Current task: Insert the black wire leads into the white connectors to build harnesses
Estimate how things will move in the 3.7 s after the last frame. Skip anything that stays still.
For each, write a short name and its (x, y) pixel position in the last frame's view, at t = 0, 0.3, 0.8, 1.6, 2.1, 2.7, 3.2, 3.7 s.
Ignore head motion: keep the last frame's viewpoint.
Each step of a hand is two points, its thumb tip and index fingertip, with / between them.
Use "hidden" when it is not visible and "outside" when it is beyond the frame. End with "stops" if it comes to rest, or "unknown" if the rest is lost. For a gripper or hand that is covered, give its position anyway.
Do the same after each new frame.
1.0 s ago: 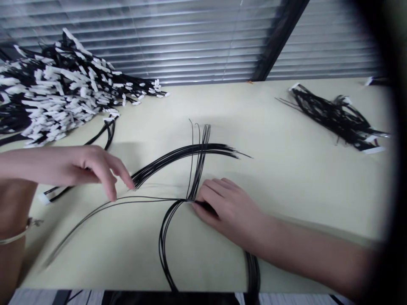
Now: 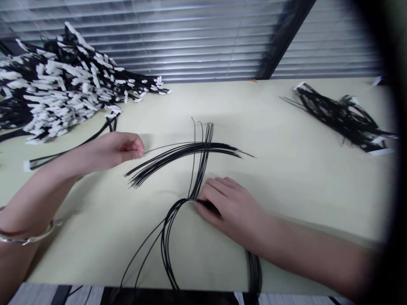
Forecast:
single black wire lead: (180, 143) (185, 112) (208, 136) (215, 156) (164, 254) (183, 247) (190, 251) (214, 138)
left hand: (142, 151)/(145, 149) (152, 143)/(157, 134) (184, 193)/(190, 194) (181, 198)/(193, 197) (181, 199)/(196, 198) (179, 201)/(194, 199) (179, 200)/(193, 200) (183, 201)/(195, 205)

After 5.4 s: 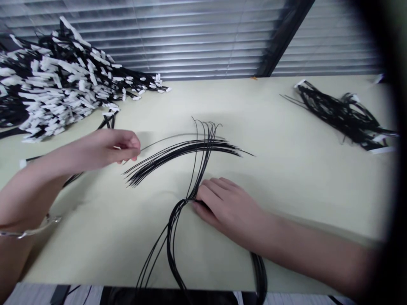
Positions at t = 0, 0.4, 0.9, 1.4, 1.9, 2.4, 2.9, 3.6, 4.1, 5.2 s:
single black wire lead: (172, 136) (194, 130) (158, 124) (109, 173) (106, 178) (121, 229) (151, 245) (189, 246) (195, 153) hidden
left hand: (138, 150)/(140, 150) (190, 194)/(191, 180) (191, 192)/(190, 190) (191, 190)/(191, 190) (191, 193)/(192, 192) (188, 192)/(190, 192) (190, 194)/(191, 191) (187, 193)/(194, 194) (180, 200)/(189, 211) unknown

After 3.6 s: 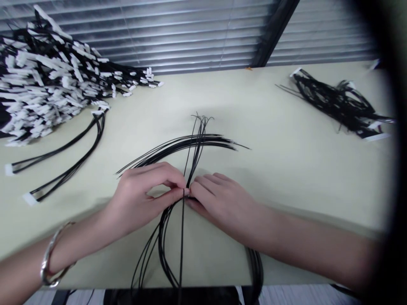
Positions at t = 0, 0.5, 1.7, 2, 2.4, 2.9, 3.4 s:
single black wire lead: (182, 246) (186, 150) hidden hidden hidden hidden hidden
single black wire lead: hidden hidden hidden (169, 135) (169, 117) (176, 249) (88, 207)
left hand: (179, 191)/(185, 192) (172, 198)/(181, 209) unknown
right hand: (194, 201)/(194, 199) (192, 201)/(194, 199) (188, 201)/(197, 201) (188, 201)/(197, 203) (189, 202)/(197, 203) (188, 203)/(192, 199) (185, 203)/(194, 199)

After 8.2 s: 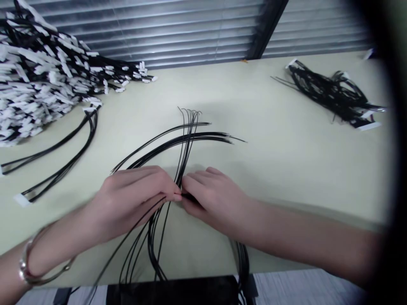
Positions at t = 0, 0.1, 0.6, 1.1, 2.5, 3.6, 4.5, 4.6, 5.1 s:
single black wire lead: (121, 243) (131, 243) (116, 239) (122, 242) (122, 242) hidden hidden hidden hidden
single black wire lead: hidden hidden hidden hidden hidden (161, 132) (159, 125) (161, 120) (233, 165)
left hand: (167, 192)/(177, 197) (166, 189)/(174, 195) (170, 192)/(170, 192) (166, 191)/(175, 195) (167, 192)/(175, 198) unknown

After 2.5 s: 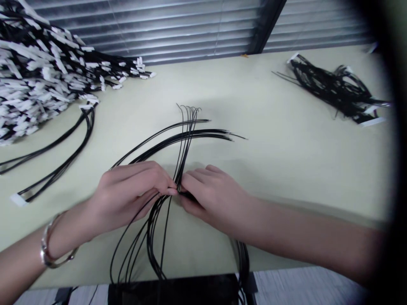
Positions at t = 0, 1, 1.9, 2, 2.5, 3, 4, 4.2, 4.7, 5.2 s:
single black wire lead: hidden (159, 130) (158, 122) (159, 117) (233, 163) (233, 156) (240, 216) (241, 222) (241, 242) (233, 242)

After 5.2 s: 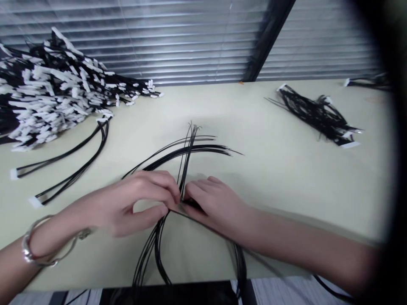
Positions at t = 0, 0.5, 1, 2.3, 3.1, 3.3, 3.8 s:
partly assembled black wire harness with white connector: (180, 202) (179, 201) (183, 196) (181, 194) (181, 195) stops
left hand: (167, 206)/(180, 218) (170, 208)/(181, 202) (178, 207)/(189, 196) (175, 201)/(191, 192) (178, 203)/(186, 201) (179, 203)/(189, 194) (179, 204)/(189, 197)
right hand: (184, 206)/(188, 203) (185, 203)/(187, 203) (192, 204)/(192, 193) unknown

